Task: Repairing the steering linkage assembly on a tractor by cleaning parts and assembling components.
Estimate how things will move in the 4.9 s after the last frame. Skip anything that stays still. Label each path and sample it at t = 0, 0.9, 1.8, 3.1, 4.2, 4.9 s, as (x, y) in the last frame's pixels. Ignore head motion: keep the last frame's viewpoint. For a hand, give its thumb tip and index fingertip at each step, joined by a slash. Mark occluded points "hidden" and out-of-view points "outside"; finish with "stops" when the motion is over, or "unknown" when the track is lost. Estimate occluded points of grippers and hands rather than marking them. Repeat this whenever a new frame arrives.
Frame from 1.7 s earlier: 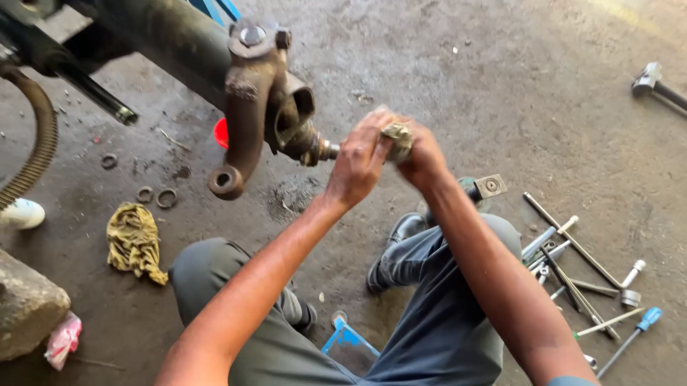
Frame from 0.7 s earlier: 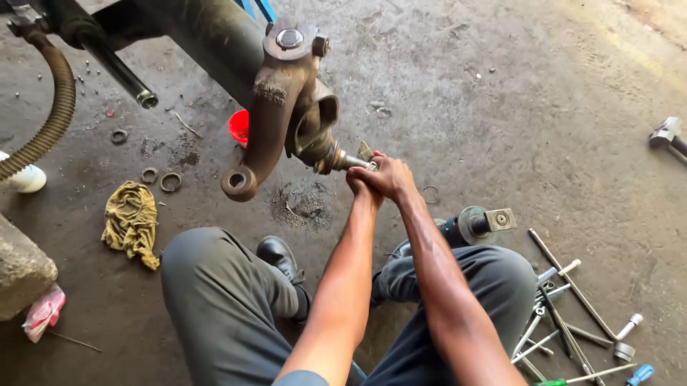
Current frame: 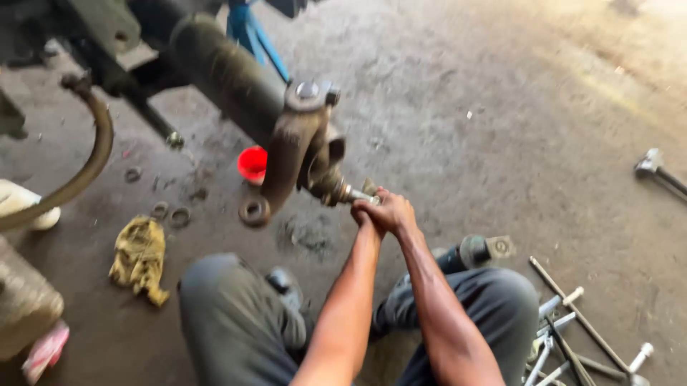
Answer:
pale beige cleaning rag: (371, 190) (372, 203) (374, 197) (571, 264) (620, 250) (616, 233)
large open-ended spanner: hidden hidden (413, 347) (441, 346) outside outside
steering knuckle with spindle and arm: (306, 153) (318, 127) (311, 138) (318, 139) stops
left hand: (356, 205)/(375, 197) (358, 203)/(373, 204) (362, 201)/(370, 196) (575, 262)/(566, 248) (599, 280)/(601, 257) (609, 250)/(600, 262)
right hand: (355, 210)/(372, 204) (360, 201)/(373, 211) (386, 184)/(390, 192) (408, 332)/(409, 320) (648, 260)/(652, 245) outside

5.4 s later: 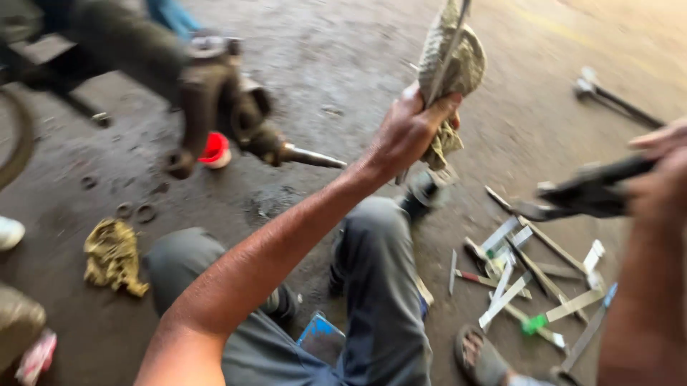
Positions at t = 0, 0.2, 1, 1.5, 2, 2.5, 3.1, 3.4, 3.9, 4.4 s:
pale beige cleaning rag: (449, 80) (389, 79) (308, 91) (307, 91) (300, 97) (291, 102) (109, 103) (100, 151) (98, 167) (130, 176)
large open-ended spanner: (438, 84) (377, 40) (284, 51) (287, 56) (283, 71) (275, 72) outside (94, 51) outside outside
heavy pipe wrench: (628, 172) (521, 80) (322, 80) hidden hidden hidden hidden hidden hidden hidden
left hand: (455, 100)/(455, 108) (391, 96)/(397, 106) (314, 105)/(318, 117) (313, 105)/(316, 109) (309, 110)/(314, 117) (305, 112)/(311, 125) (86, 98)/(107, 106) (76, 142)/(77, 120) (45, 130)/(85, 135) (98, 134)/(109, 141)
right hand: (650, 97)/(649, 94) (506, 52)/(504, 57) (322, 61)/(324, 64) (303, 107)/(292, 100) (305, 120)/(301, 107) (314, 59)/(304, 57) outside (126, 97)/(113, 85) outside/(9, 65) outside/(5, 151)

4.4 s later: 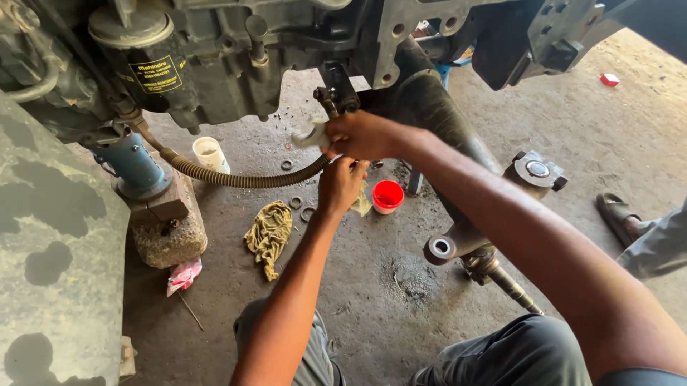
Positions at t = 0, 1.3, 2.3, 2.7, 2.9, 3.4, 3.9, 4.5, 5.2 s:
pale beige cleaning rag: (361, 199) (377, 203) (386, 192) (387, 189) (387, 190) (376, 203) (399, 252) (375, 287) (375, 294)
large open-ended spanner: (331, 140) (317, 153) (418, 144) (421, 145) (423, 143) (426, 131) stops
tie rod with ball joints: hidden hidden hidden hidden hidden outside outside (440, 335) (414, 228)
left hand: (368, 159)/(365, 165) (369, 167)/(365, 170) (387, 160)/(384, 163) (388, 159)/(386, 161) (391, 156)/(386, 160) (372, 155)/(366, 151) (393, 211)/(402, 201) (375, 233)/(384, 237) (386, 176)/(402, 183)
right hand: (329, 151)/(327, 149) (295, 149)/(304, 147) (460, 116)/(469, 113) (454, 124)/(447, 117) (452, 124)/(447, 111) (628, 146)/(677, 87) outside outside/(453, 383) (418, 237)/(406, 234)

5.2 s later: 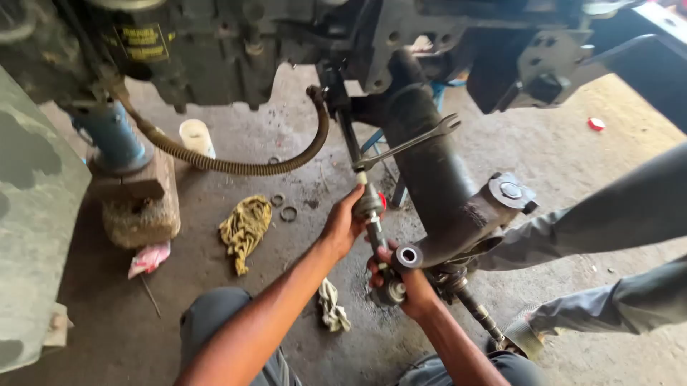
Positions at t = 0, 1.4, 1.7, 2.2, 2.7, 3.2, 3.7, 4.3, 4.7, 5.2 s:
tie rod with ball joints: (377, 238) (366, 229) (373, 225) (372, 230) (368, 236) (368, 237) (356, 242) (317, 256) (323, 247) (313, 248)
left hand: (358, 183)/(375, 192) (360, 172)/(368, 184) (367, 174)/(378, 192) (359, 176)/(376, 188) (362, 183)/(370, 192) (365, 182)/(370, 191) (350, 187)/(358, 197) (293, 185)/(312, 191) (293, 181)/(313, 186) (288, 183)/(301, 185)
right hand: (381, 247)/(371, 242) (368, 229)/(355, 224) (388, 225)/(366, 231) (387, 243)/(360, 252) (365, 261)/(357, 261) (368, 256)/(363, 260) (359, 261)/(352, 265) (369, 300)/(349, 279) (344, 313)/(354, 287) (345, 298)/(354, 272)

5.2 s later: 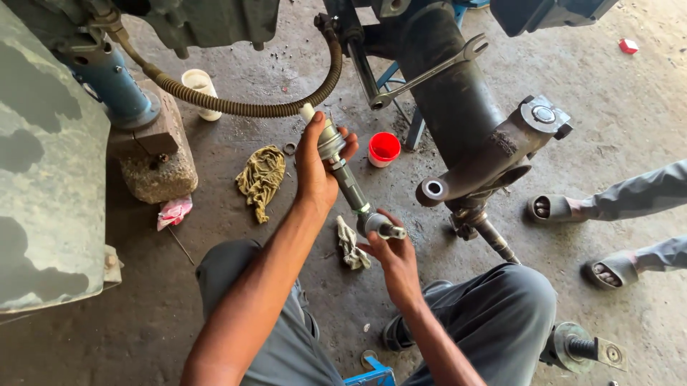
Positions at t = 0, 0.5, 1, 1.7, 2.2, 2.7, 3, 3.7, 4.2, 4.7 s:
tie rod with ball joints: (347, 182) (346, 184) (344, 182) (336, 187) (337, 186) (342, 187) (335, 187) (331, 186) (322, 192) (332, 188)
left hand: (316, 117)/(327, 122) (313, 141)/(336, 148) (305, 143)/(314, 144) (296, 140)/(313, 142) (302, 135)/(316, 138) (302, 135)/(315, 135) (321, 135)/(326, 135) (294, 140)/(308, 145) (282, 143)/(297, 147) (282, 140)/(311, 151)
right hand: (375, 235)/(381, 211) (407, 204)/(375, 215) (378, 228)/(392, 199) (357, 250)/(373, 205) (376, 232)/(369, 218) (364, 237)/(361, 223) (380, 237)/(382, 223) (377, 224)/(372, 218) (353, 238)/(357, 212) (379, 232)/(381, 224)

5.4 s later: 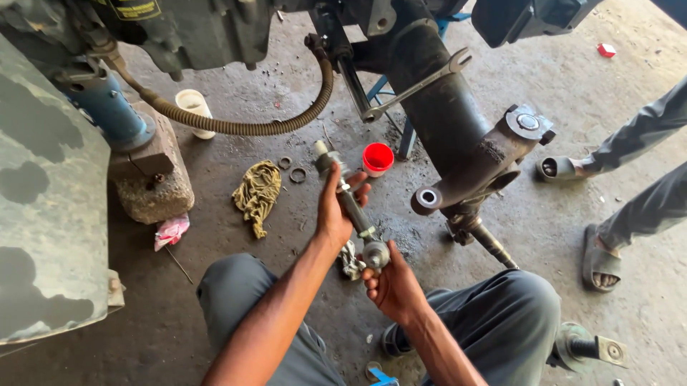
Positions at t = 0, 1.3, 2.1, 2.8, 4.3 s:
tie rod with ball joints: (351, 208) (344, 206) (322, 199) (324, 194) (334, 202)
left hand: (334, 168)/(343, 167) (314, 168)/(329, 176) (290, 161)/(300, 158) (288, 157)/(303, 160) (304, 155)/(324, 166)

